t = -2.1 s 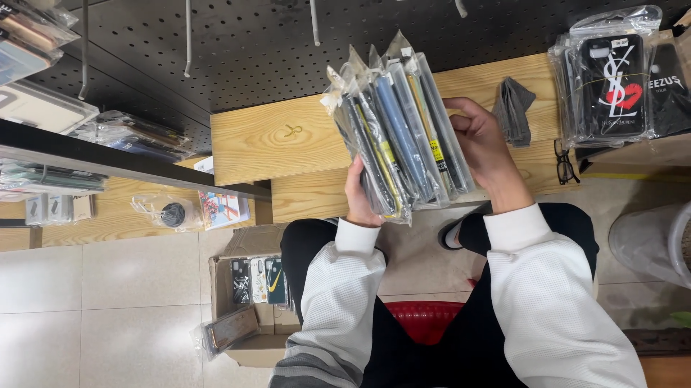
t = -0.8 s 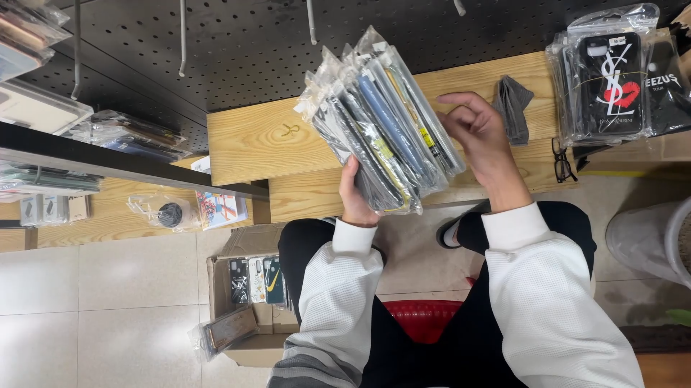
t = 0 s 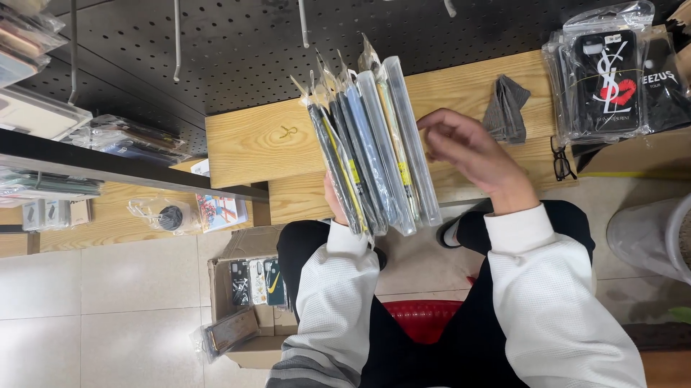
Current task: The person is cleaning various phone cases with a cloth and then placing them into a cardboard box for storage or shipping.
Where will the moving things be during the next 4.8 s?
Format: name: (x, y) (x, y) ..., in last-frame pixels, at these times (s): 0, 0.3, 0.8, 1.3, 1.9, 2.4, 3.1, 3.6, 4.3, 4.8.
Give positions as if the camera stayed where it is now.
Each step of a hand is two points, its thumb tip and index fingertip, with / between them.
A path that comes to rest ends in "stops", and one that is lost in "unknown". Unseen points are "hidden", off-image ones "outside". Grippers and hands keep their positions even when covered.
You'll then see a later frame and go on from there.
bundle of assorted bagged phone cases: (373, 151) (383, 152) (386, 147) (379, 179) (415, 172) (414, 173) (391, 142) (416, 125) (389, 118) (403, 109)
left hand: (341, 161)/(362, 142) (346, 164)/(366, 144) (346, 168)/(360, 145) (356, 191)/(374, 171) (441, 183)/(396, 128) (433, 177)/(392, 119) (415, 144)/(362, 112) (397, 158)/(386, 119) (375, 139)/(366, 123) (391, 133)/(382, 106)
right hand: (429, 136)/(416, 127) (420, 146)/(398, 135) (424, 154)/(407, 141) (484, 117)/(470, 118) (472, 108)/(464, 86) (395, 173)/(380, 176) (409, 129)/(414, 109) (421, 120)/(423, 108) (372, 173)/(413, 91) (374, 158)/(400, 121)

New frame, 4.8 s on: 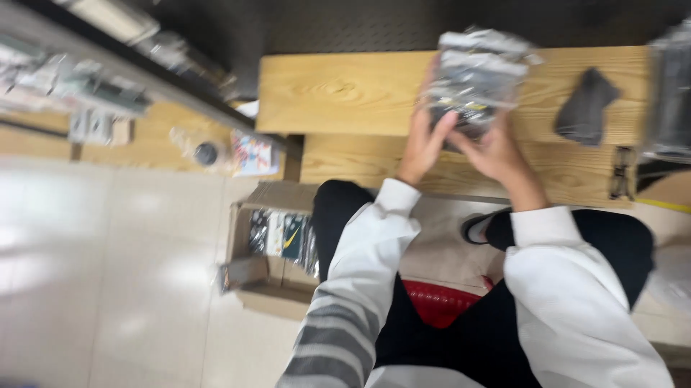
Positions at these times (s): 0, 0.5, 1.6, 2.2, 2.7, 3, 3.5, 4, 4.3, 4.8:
bundle of assorted bagged phone cases: (475, 84) (432, 128) (223, 327) (237, 331) (243, 320) (252, 323) (257, 338) (255, 341) (251, 332) (266, 297)
left hand: (456, 108)/(451, 78) (409, 202)/(354, 110) (239, 331)/(225, 316) (243, 335)/(240, 327) (255, 326)/(253, 313) (257, 333)/(251, 322) (237, 383)/(220, 347) (265, 365)/(229, 340) (260, 346)/(227, 341) (276, 308)/(246, 309)
right hand: (431, 132)/(465, 99) (430, 182)/(431, 173) (229, 367)/(232, 284) (245, 361)/(261, 307) (258, 351)/(267, 294) (272, 350)/(268, 298) (283, 356)/(264, 310) (297, 346)/(267, 308) (290, 331)/(270, 300) (293, 330)/(279, 300)

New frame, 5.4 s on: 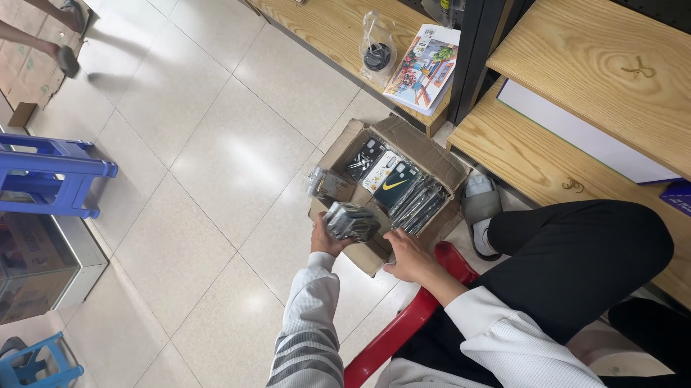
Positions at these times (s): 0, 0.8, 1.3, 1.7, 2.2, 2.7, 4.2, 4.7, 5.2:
bundle of assorted bagged phone cases: (351, 222) (344, 219) (345, 213) (343, 201) (345, 196) (344, 202) (477, 216) stops
left hand: (358, 240)/(331, 216) (348, 237)/(322, 214) (350, 231)/(326, 207) (347, 217)/(321, 195) (357, 210)/(321, 188) (349, 211)/(313, 187) outside outside outside
right hand: (386, 269)/(385, 239) (388, 269)/(387, 241) (387, 267)/(387, 241) (385, 265)/(386, 241) (384, 261)/(385, 239) (383, 263)/(381, 241) outside outside outside

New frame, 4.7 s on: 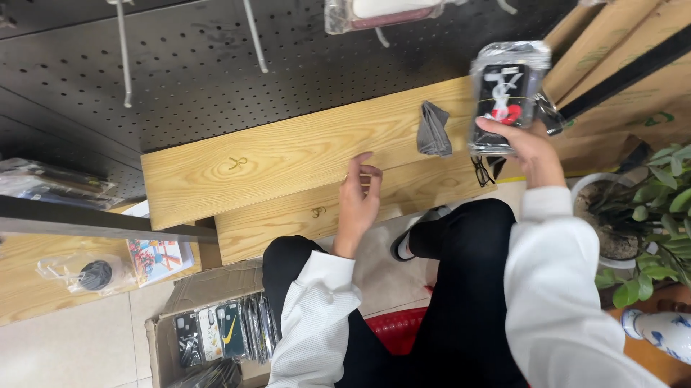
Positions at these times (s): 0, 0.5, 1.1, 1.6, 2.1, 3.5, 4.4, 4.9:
bundle of bagged phone cases with YSL red lips case on top: (504, 99) (332, 145) (352, 152) (351, 155) (350, 150) (308, 151) (323, 162) (323, 162)
grey cloth: (433, 130) (433, 130) (433, 130) (433, 130) (433, 130) (431, 131) (498, 277) (483, 279)
yellow rubber band: (503, 100) (336, 150) (358, 162) (359, 170) (357, 175) (386, 125) stops
left hand: (376, 176)/(371, 155) (348, 158)/(310, 142) (373, 172)/(330, 149) (372, 177)/(327, 148) (369, 177)/(317, 149) (307, 164)/(275, 166) (517, 223)/(519, 209) (542, 216)/(546, 203)
right hand: (477, 120)/(514, 118) (348, 172)/(348, 140) (360, 167)/(364, 172) (361, 174)/(361, 167) (361, 176)/(367, 171) (425, 136)/(440, 115) (505, 278)/(507, 274) (473, 289)/(480, 270)

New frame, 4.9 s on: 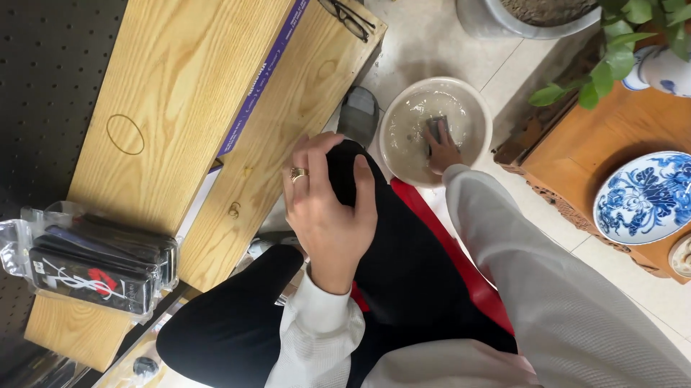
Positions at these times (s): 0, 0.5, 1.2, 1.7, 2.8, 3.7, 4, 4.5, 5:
grey cloth: (436, 131) (427, 144) (420, 147) (423, 140) (435, 139) (491, 178) (501, 190) (487, 181) (467, 165)
left hand: (356, 160)/(343, 140) (346, 167)/(335, 147) (343, 166)/(331, 148) (342, 165)/(328, 149) (364, 173)/(346, 166) (463, 169)/(471, 166) (491, 171)/(499, 168) (473, 158)/(478, 159) (449, 155)/(452, 167)
right hand: (428, 156)/(425, 128) (429, 161)/(430, 129) (410, 155)/(412, 127) (427, 106)/(421, 135) (427, 121)/(436, 117) (501, 194)/(500, 182) (482, 236)/(451, 187) (459, 201)/(479, 187) (467, 176)/(467, 145)

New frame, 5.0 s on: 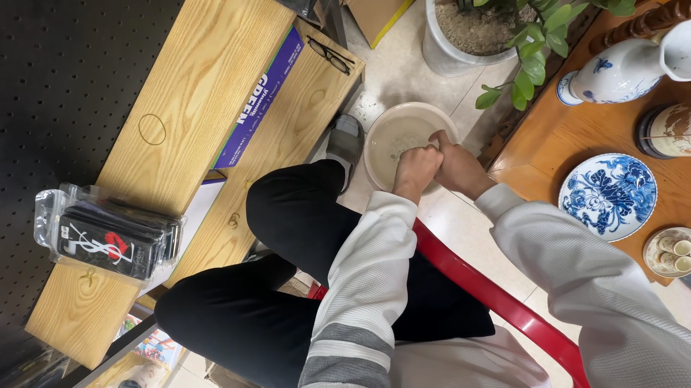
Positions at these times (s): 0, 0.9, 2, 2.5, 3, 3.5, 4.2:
grey cloth: (436, 160) (436, 161) (453, 169) (438, 153) (434, 157) (429, 160) (428, 162)
left hand: (424, 156)/(426, 166) (421, 159)/(422, 164) (435, 150)/(438, 159) (422, 147)/(429, 157) (415, 149)/(424, 158) (415, 153)/(419, 162) (416, 155)/(417, 162)
right hand: (434, 166)/(433, 140) (438, 161)/(435, 135) (435, 183)/(440, 176) (431, 160)/(424, 121) (425, 157)/(431, 124) (423, 156)/(428, 137) (422, 155)/(427, 141)

